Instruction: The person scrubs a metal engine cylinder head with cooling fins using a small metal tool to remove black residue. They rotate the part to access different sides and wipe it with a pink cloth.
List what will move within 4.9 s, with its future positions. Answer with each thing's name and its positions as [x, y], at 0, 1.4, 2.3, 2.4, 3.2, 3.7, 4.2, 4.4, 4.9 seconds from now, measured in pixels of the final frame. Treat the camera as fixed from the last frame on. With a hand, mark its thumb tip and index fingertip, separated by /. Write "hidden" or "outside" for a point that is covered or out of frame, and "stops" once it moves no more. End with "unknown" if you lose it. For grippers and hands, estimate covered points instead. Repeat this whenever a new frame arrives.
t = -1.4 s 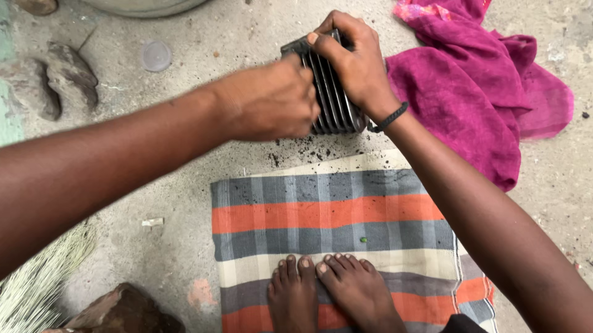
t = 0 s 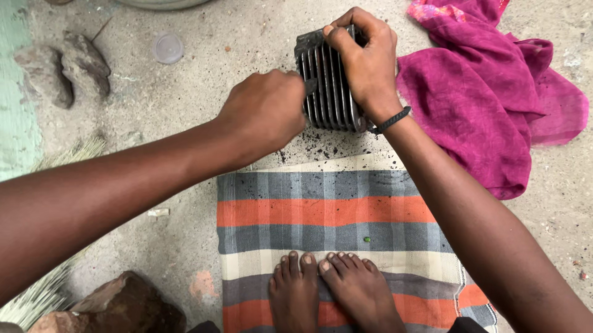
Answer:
small flat metal scraper: [309, 86] hidden hidden hidden [278, 102] [287, 91] [296, 87] [312, 104] [311, 110]
left hand: [285, 111]/[284, 110] [294, 117]/[292, 127] [297, 106]/[289, 112] [291, 126]/[284, 127] [257, 106]/[254, 119] [287, 96]/[281, 101] [293, 93]/[306, 86] [301, 117]/[311, 116] [305, 123]/[307, 124]

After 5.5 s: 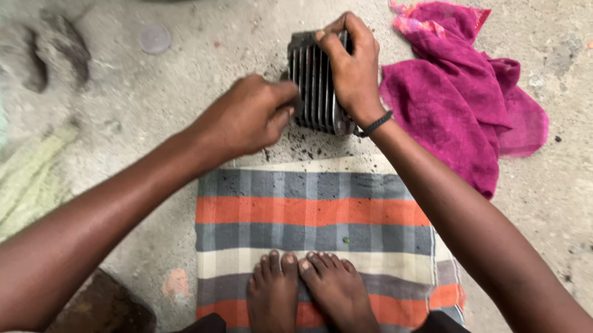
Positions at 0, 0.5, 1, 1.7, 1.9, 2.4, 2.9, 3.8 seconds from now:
small flat metal scraper: [296, 105] [296, 102] [296, 97] [279, 94] [289, 94] [289, 110] [295, 112] [297, 112]
left hand: [283, 111]/[283, 121] [289, 112]/[292, 111] [286, 102]/[292, 107] [280, 96]/[285, 90] [277, 89]/[286, 88] [273, 101]/[283, 104] [287, 110]/[294, 111] [290, 110]/[297, 112]

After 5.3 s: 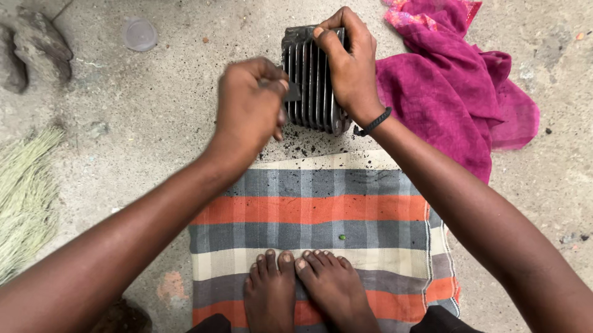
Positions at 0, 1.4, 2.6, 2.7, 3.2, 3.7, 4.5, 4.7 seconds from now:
small flat metal scraper: [290, 92] [291, 76] [288, 54] [288, 53] hidden hidden hidden hidden
left hand: [278, 86]/[291, 85] [285, 68]/[293, 72] [269, 70]/[287, 57] [281, 82]/[294, 64] [265, 43]/[274, 27] [287, 62]/[296, 43] [280, 78]/[294, 72] [280, 80]/[296, 64]

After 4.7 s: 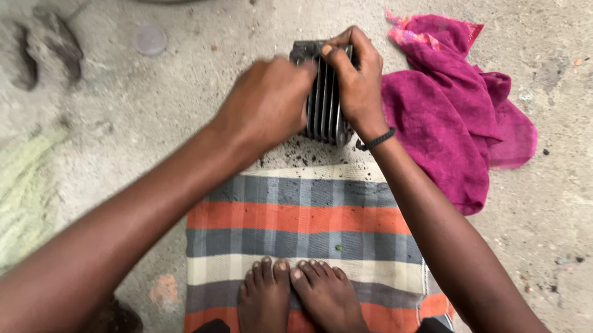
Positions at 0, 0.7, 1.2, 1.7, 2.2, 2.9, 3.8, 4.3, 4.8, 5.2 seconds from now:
finned metal engine cylinder: [324, 93] [327, 95] [325, 94] [327, 94] [323, 95] [326, 93] [338, 116] [341, 116] [334, 122] [336, 121]
small flat metal scraper: hidden hidden hidden hidden [303, 67] [298, 87] [318, 96] hidden hidden hidden
left hand: [287, 90]/[304, 75] [286, 99]/[297, 98] [291, 104]/[300, 103] [290, 106]/[297, 100] [298, 64]/[301, 66] [300, 94]/[300, 98] [318, 118]/[314, 116] [321, 127]/[319, 115] [288, 136]/[287, 124] [293, 135]/[295, 126]
right hand: [333, 50]/[336, 53] [332, 51]/[333, 56] [332, 51]/[334, 54] [332, 50]/[335, 55] [332, 53]/[333, 57] [333, 50]/[334, 55] [349, 93]/[350, 85] [351, 94]/[352, 85] [348, 101]/[346, 90] [350, 99]/[349, 90]

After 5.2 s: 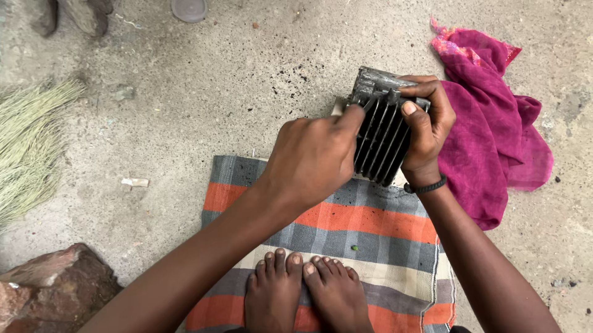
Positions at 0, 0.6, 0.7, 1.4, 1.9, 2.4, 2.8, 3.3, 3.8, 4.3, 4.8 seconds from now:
finned metal engine cylinder: [385, 126] [386, 125] [388, 124] [381, 114] [391, 123] [383, 124] [383, 123] [384, 125] [385, 127] [383, 129] [380, 130]
small flat metal scraper: hidden hidden hidden [370, 125] hidden hidden hidden hidden hidden hidden [372, 100]
left hand: [349, 133]/[353, 124] [357, 140]/[362, 124] [361, 142]/[370, 119] [374, 156]/[376, 125] [364, 137]/[377, 103] [356, 148]/[367, 128] [350, 153]/[356, 147] [350, 139]/[357, 132] [338, 134]/[341, 134] [346, 126]/[349, 135] [357, 112]/[351, 117]
right hand: [409, 107]/[404, 96] [408, 105]/[403, 94] [409, 105]/[404, 94] [406, 103]/[403, 94] [411, 98]/[408, 92] [409, 97]/[407, 93] [411, 94]/[406, 92] [412, 95]/[406, 91] [410, 100]/[405, 93] [404, 112]/[398, 101] [401, 115]/[395, 103]

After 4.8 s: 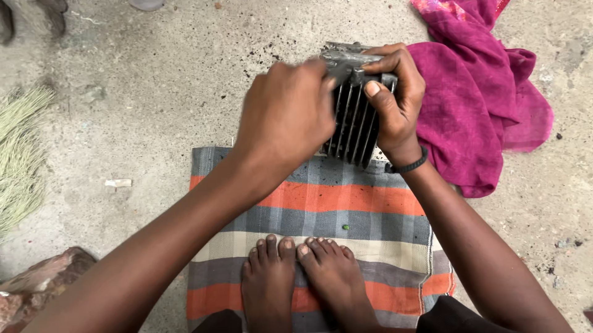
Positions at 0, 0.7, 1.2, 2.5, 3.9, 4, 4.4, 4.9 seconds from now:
finned metal engine cylinder: [355, 105] [358, 104] [356, 104] [352, 70] [353, 106] [361, 113] [361, 116] [364, 130]
small flat metal scraper: [339, 74] [344, 85] [347, 92] hidden hidden hidden hidden hidden
left hand: [323, 89]/[320, 96] [329, 114]/[329, 103] [324, 112]/[321, 115] [358, 111]/[355, 115] [347, 70]/[351, 64] [351, 85]/[352, 78] [358, 86]/[354, 82] [363, 100]/[365, 94]
right hand: [373, 87]/[371, 74] [376, 77]/[373, 67] [376, 71]/[372, 65] [370, 66]/[368, 62] [373, 62]/[375, 62] [380, 60]/[376, 63] stops

